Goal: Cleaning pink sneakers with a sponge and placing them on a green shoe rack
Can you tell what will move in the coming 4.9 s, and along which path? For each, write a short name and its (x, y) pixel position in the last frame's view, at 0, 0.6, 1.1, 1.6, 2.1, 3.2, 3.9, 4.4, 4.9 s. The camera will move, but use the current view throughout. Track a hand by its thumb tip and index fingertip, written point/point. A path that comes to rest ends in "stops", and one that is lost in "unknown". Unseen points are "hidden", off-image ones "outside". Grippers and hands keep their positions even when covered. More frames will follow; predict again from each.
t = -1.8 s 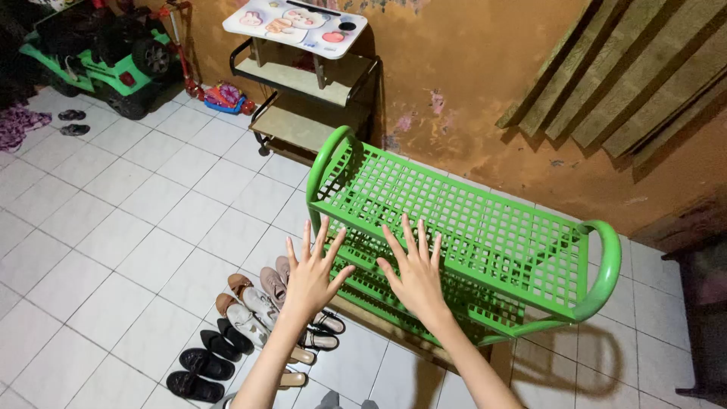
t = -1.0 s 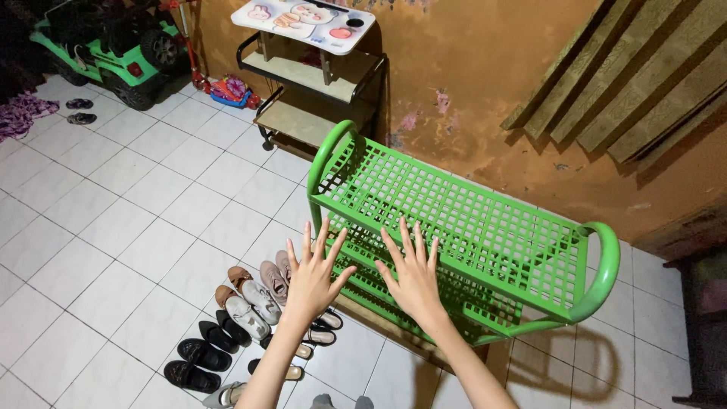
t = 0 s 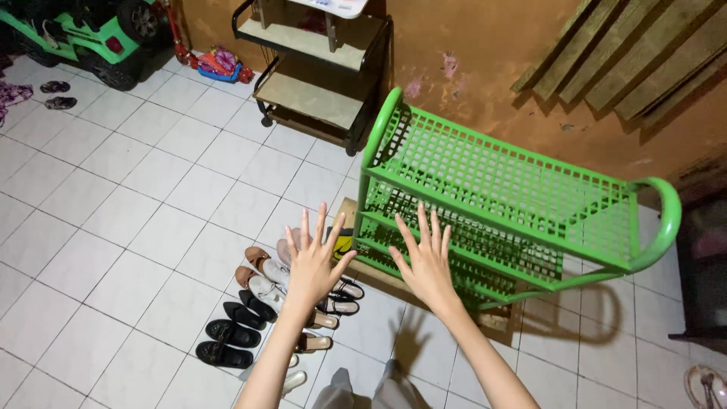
left hand: (355, 253)/(342, 214) (323, 284)/(307, 246) (315, 302)/(297, 265) (315, 335)/(295, 300) (284, 350)/(267, 312) (292, 359)/(283, 323) (296, 306)/(284, 277) (295, 288)/(285, 263) (306, 271)/(296, 255)
right hand: (390, 248)/(398, 214) (357, 275)/(364, 241) (356, 293)/(362, 260) (351, 313)/(353, 280) (336, 330)/(342, 297) (335, 353)/(345, 321) (332, 295)/(335, 267) (316, 273)/(316, 253) (314, 264)/(313, 250)

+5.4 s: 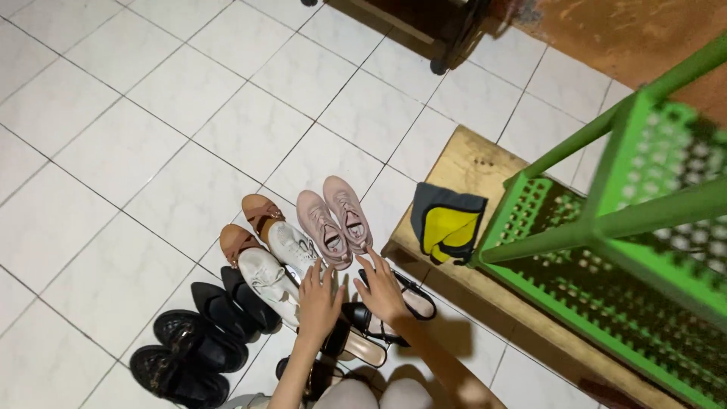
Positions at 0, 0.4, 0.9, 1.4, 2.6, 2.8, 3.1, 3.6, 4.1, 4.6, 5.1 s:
pink sneaker: (323, 227) (323, 227) (308, 238) (306, 239) (282, 258) (284, 299) (305, 396) outside outside outside outside
pink sneaker: (348, 212) (348, 212) (334, 224) (332, 224) (326, 234) (346, 276) (397, 384) outside outside outside outside
left hand: (342, 287)/(331, 265) (338, 278)/(326, 258) (328, 274)/(322, 258) (322, 276)/(319, 262) (308, 343)/(298, 315) outside/(296, 388) outside outside unknown
right hand: (355, 281)/(359, 255) (346, 269)/(352, 245) (343, 265)/(343, 246) (350, 261)/(348, 251) (353, 320)/(352, 299) (376, 404)/(377, 375) outside outside unknown

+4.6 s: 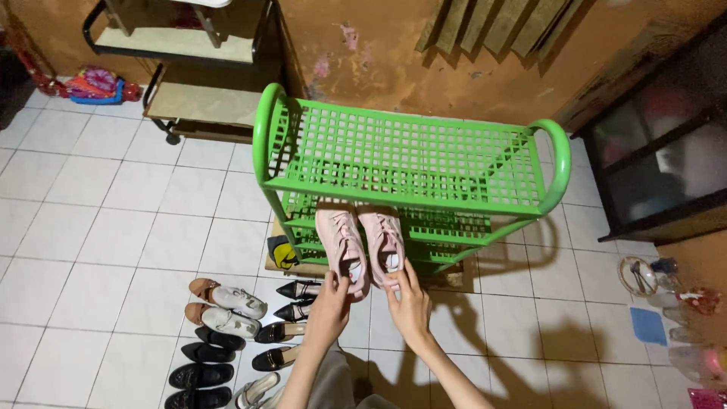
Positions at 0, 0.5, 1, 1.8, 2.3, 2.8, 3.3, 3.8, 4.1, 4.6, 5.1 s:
pink sneaker: (342, 247) (346, 223) (343, 222) (346, 229) (347, 219) stops
pink sneaker: (383, 242) (386, 224) (382, 224) (386, 232) (390, 226) stops
grey and yellow cleaning cloth: (283, 252) (283, 252) (283, 252) (283, 252) (283, 252) (283, 252) (283, 252) (283, 252) (283, 252) (278, 253) (265, 262)
left hand: (345, 302)/(346, 279) (334, 266)/(338, 243) (332, 255)/(338, 233) (342, 251)/(333, 225) (324, 313)/(313, 292) (273, 367)/(262, 354) (211, 340)/(204, 332) (214, 296)/(209, 290) (230, 278)/(241, 278) (259, 257)/(269, 257) (238, 266)/(260, 265)
right hand: (386, 287)/(392, 278) (381, 257)/(391, 243) (381, 249)/(389, 241) (384, 255)/(392, 230) (381, 295)/(391, 268) (328, 334)/(330, 303) (263, 306)/(260, 281) (255, 279)/(252, 266) (266, 268)/(270, 261) (280, 258)/(283, 260) (280, 257)/(276, 268)

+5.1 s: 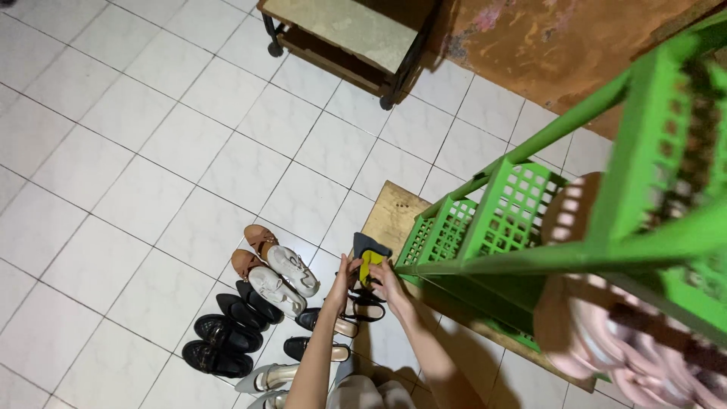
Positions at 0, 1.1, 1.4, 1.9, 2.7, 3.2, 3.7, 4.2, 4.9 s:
grey and yellow cleaning cloth: (369, 259) outside outside outside (530, 398) outside outside outside outside
left hand: (342, 255)/(361, 258) outside outside outside (461, 382)/(451, 377) (520, 407)/(516, 408) outside outside outside
right hand: (385, 257)/(370, 263) outside outside outside outside outside outside outside outside

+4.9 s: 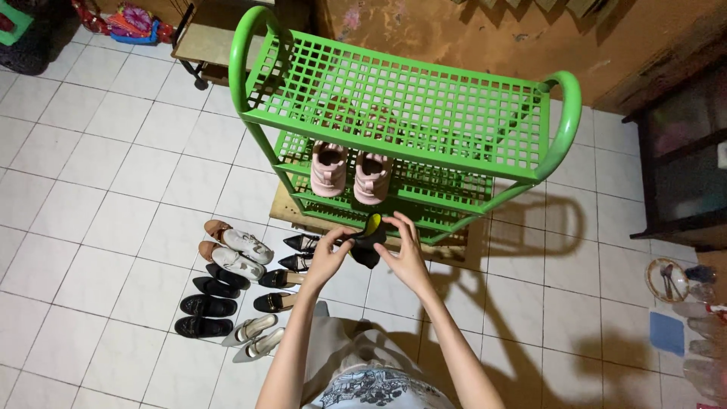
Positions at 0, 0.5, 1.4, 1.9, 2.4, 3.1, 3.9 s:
grey and yellow cleaning cloth: (367, 240) (346, 242) (333, 240) (331, 233) (321, 237) (312, 227) (303, 227)
left hand: (351, 242)/(354, 237) (333, 232)/(333, 226) (319, 235)/(313, 229) (314, 234)/(312, 232) (299, 224)/(299, 226) (283, 221)/(289, 214) (277, 215)/(278, 195)
right hand: (377, 245)/(385, 221) (366, 244)/(380, 233) (332, 224)/(341, 218) (344, 225)/(351, 225) (346, 237)/(348, 238) (339, 216)/(350, 209) (333, 215)/(334, 210)

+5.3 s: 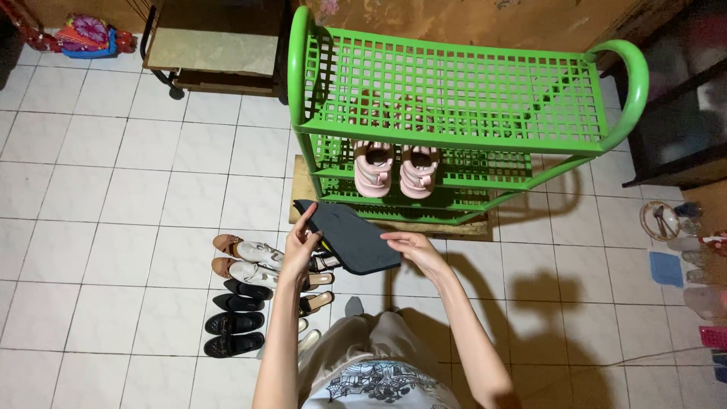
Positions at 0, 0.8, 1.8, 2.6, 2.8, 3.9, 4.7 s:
grey and yellow cleaning cloth: (350, 237) (346, 231) (358, 228) (411, 193) (420, 186) (464, 207) (458, 213)
left hand: (321, 237)/(314, 205) (330, 238)/(327, 204) (336, 241)/(338, 203) (374, 198)/(387, 194) (382, 198)/(394, 195) (433, 203)/(439, 193) (424, 209)/(412, 191)
right hand: (388, 244)/(381, 237) (389, 250)/(379, 237) (387, 227)/(379, 226) (435, 192)/(426, 192) (452, 193)/(443, 191) (494, 180)/(479, 171) (474, 190)/(460, 192)

